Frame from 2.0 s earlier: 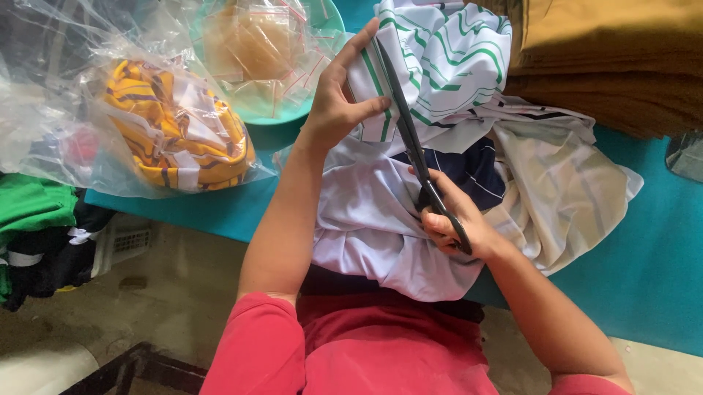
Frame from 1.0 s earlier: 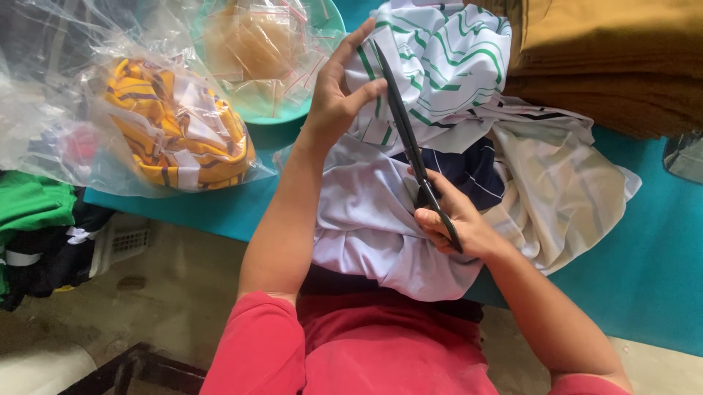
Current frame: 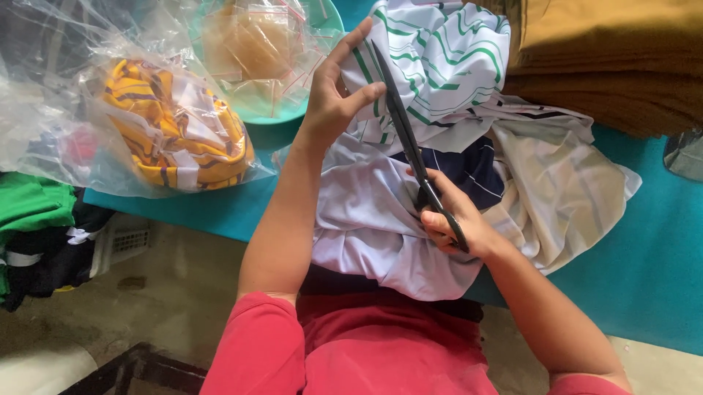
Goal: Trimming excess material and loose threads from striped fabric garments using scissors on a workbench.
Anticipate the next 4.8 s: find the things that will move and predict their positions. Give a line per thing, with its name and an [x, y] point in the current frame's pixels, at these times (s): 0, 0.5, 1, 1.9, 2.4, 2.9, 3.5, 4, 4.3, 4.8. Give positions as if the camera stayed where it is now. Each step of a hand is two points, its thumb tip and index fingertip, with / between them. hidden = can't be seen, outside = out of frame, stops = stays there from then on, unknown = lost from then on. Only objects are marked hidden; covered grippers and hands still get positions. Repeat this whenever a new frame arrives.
left hand: [382, 87]/[371, 24] [383, 93]/[373, 27] [388, 94]/[374, 28] [392, 94]/[376, 27] [393, 98]/[377, 30] [389, 96]/[380, 32] [376, 70]/[379, 36] [378, 75]/[376, 36] [375, 76]/[370, 31] [386, 89]/[374, 30]

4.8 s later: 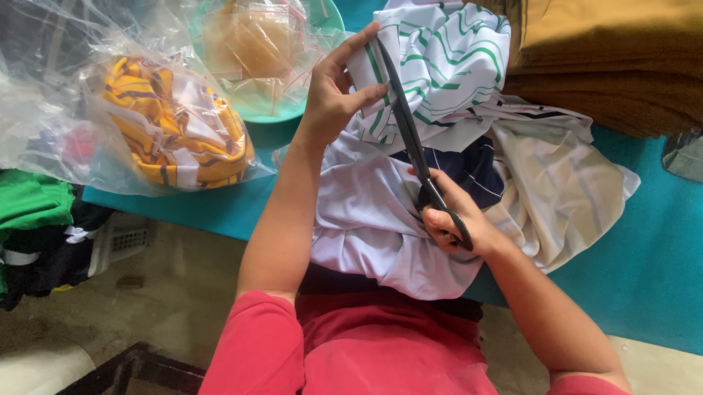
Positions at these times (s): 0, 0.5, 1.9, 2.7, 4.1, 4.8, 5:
large black scissors: [414, 150] [414, 150] [415, 150] [419, 148] [427, 144] [429, 143] [437, 139]
narrow white and green fabric strip: hidden hidden [360, 62] [362, 58] [371, 70] [371, 74] [369, 79]
left hand: [387, 87]/[376, 28] [391, 91]/[376, 28] [375, 59]/[376, 62] [387, 65]/[393, 68] [405, 82]/[411, 66] [415, 99]/[432, 98] [436, 110]/[431, 120]
right hand: [425, 214]/[410, 174] [425, 213]/[410, 174] [419, 212]/[409, 173] [425, 214]/[414, 172] [425, 208]/[418, 171] [422, 207]/[419, 168] [433, 201]/[440, 145]

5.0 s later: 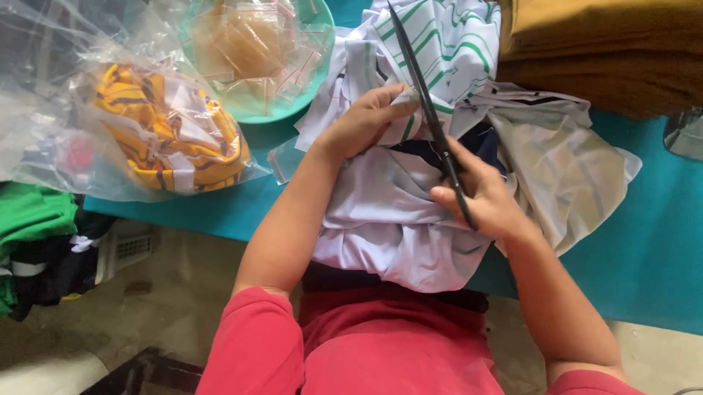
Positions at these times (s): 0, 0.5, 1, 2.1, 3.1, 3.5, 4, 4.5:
large black scissors: [436, 129] [474, 122] [488, 139] stops
narrow white and green fabric strip: [362, 71] [376, 90] [379, 88] [378, 146] stops
left hand: [432, 99]/[427, 109] [431, 145]/[428, 141] [434, 136]/[436, 139] [426, 189]/[420, 185] [429, 189]/[416, 192] [431, 190]/[421, 191] [429, 191]/[420, 192] [441, 203]/[432, 196]
right hand: [434, 192]/[439, 135] [503, 191]/[504, 140] [576, 175]/[592, 153] [499, 247]/[486, 268] [572, 242]/[570, 227] [558, 237]/[581, 223] [639, 250]/[671, 237] [498, 265]/[499, 247]

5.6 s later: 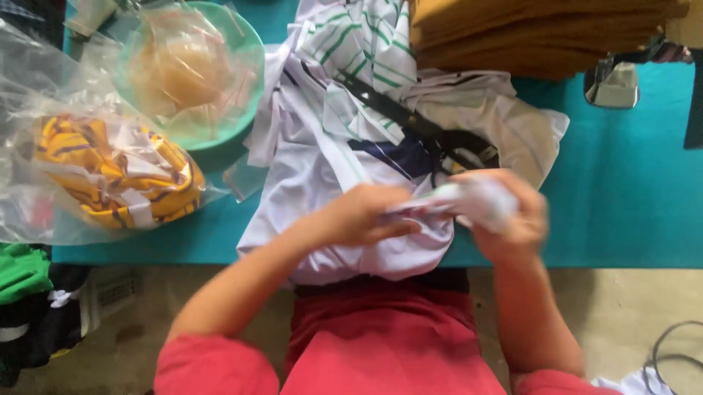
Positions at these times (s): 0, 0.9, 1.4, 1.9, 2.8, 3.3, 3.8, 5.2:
narrow white and green fabric strip: [423, 203] [385, 206] [399, 207] [404, 194] [434, 192] [384, 200] [327, 65] hidden
left hand: [415, 231]/[414, 221] [396, 207]/[375, 214] [410, 220]/[399, 235] [406, 166]/[416, 178] [395, 207]/[380, 174] [376, 177]/[374, 166] [302, 111]/[311, 125] [406, 248]/[384, 243]
right hand: [468, 208]/[466, 180] [477, 228]/[496, 182] [435, 229]/[426, 188] [384, 224]/[404, 246] [436, 197]/[437, 192] [387, 212]/[385, 205] [333, 55]/[338, 70] [438, 252]/[444, 185]

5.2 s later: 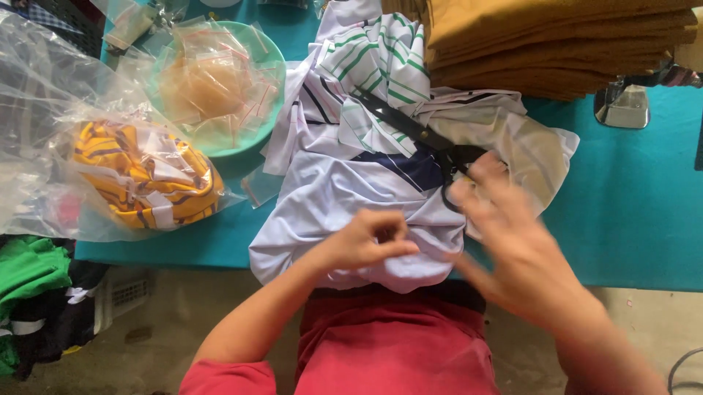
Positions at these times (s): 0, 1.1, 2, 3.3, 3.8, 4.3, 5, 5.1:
large black scissors: [428, 138] [428, 138] [428, 138] [430, 133] [428, 135] [473, 127] [472, 132] [470, 133]
white fabric panel with green stripes: [379, 75] [379, 75] [379, 75] [379, 75] [377, 74] [367, 76] [339, 100] [339, 100]
left hand: [415, 251]/[394, 246] [411, 244]/[402, 264] [448, 259]/[471, 233] [418, 171]/[413, 167] [393, 145]/[384, 148] [330, 127]/[342, 122] [219, 165]/[246, 157] [253, 164]/[275, 151]
right hand: [447, 254]/[454, 189] [408, 243]/[405, 216] [367, 293]/[380, 261] [450, 176]/[455, 146] [440, 175]/[455, 145] [492, 166]/[516, 150] [489, 165]/[502, 160] [489, 165]/[502, 160]

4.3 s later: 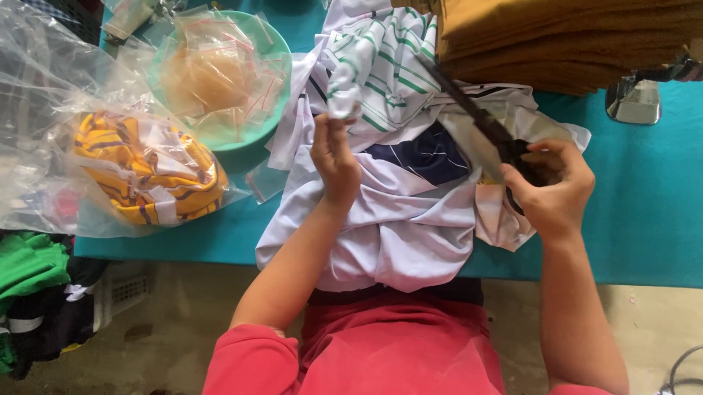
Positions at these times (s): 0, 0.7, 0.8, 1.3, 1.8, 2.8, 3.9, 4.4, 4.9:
large black scissors: [489, 126] [485, 132] [483, 132] [485, 132] [496, 130] [510, 152] stops
white fabric panel with green stripes: [379, 72] [351, 97] [351, 97] [343, 105] [343, 103] [337, 159] [456, 110] [438, 112] [446, 35]
left hand: [339, 124]/[351, 120] [226, 162]/[253, 154] [261, 162]/[282, 149] [397, 179]/[377, 172] [407, 122]/[399, 123] [437, 209]/[429, 191] [344, 146]/[339, 139] [315, 113]/[314, 119] [197, 92]/[205, 109]
right hand: [503, 167]/[528, 151] [497, 166]/[512, 160] [498, 165]/[512, 160] [498, 166]/[517, 165] [508, 165]/[526, 172] [421, 202]/[441, 156] [577, 82]/[568, 104] [543, 147]/[546, 127] [639, 30]/[647, 12]

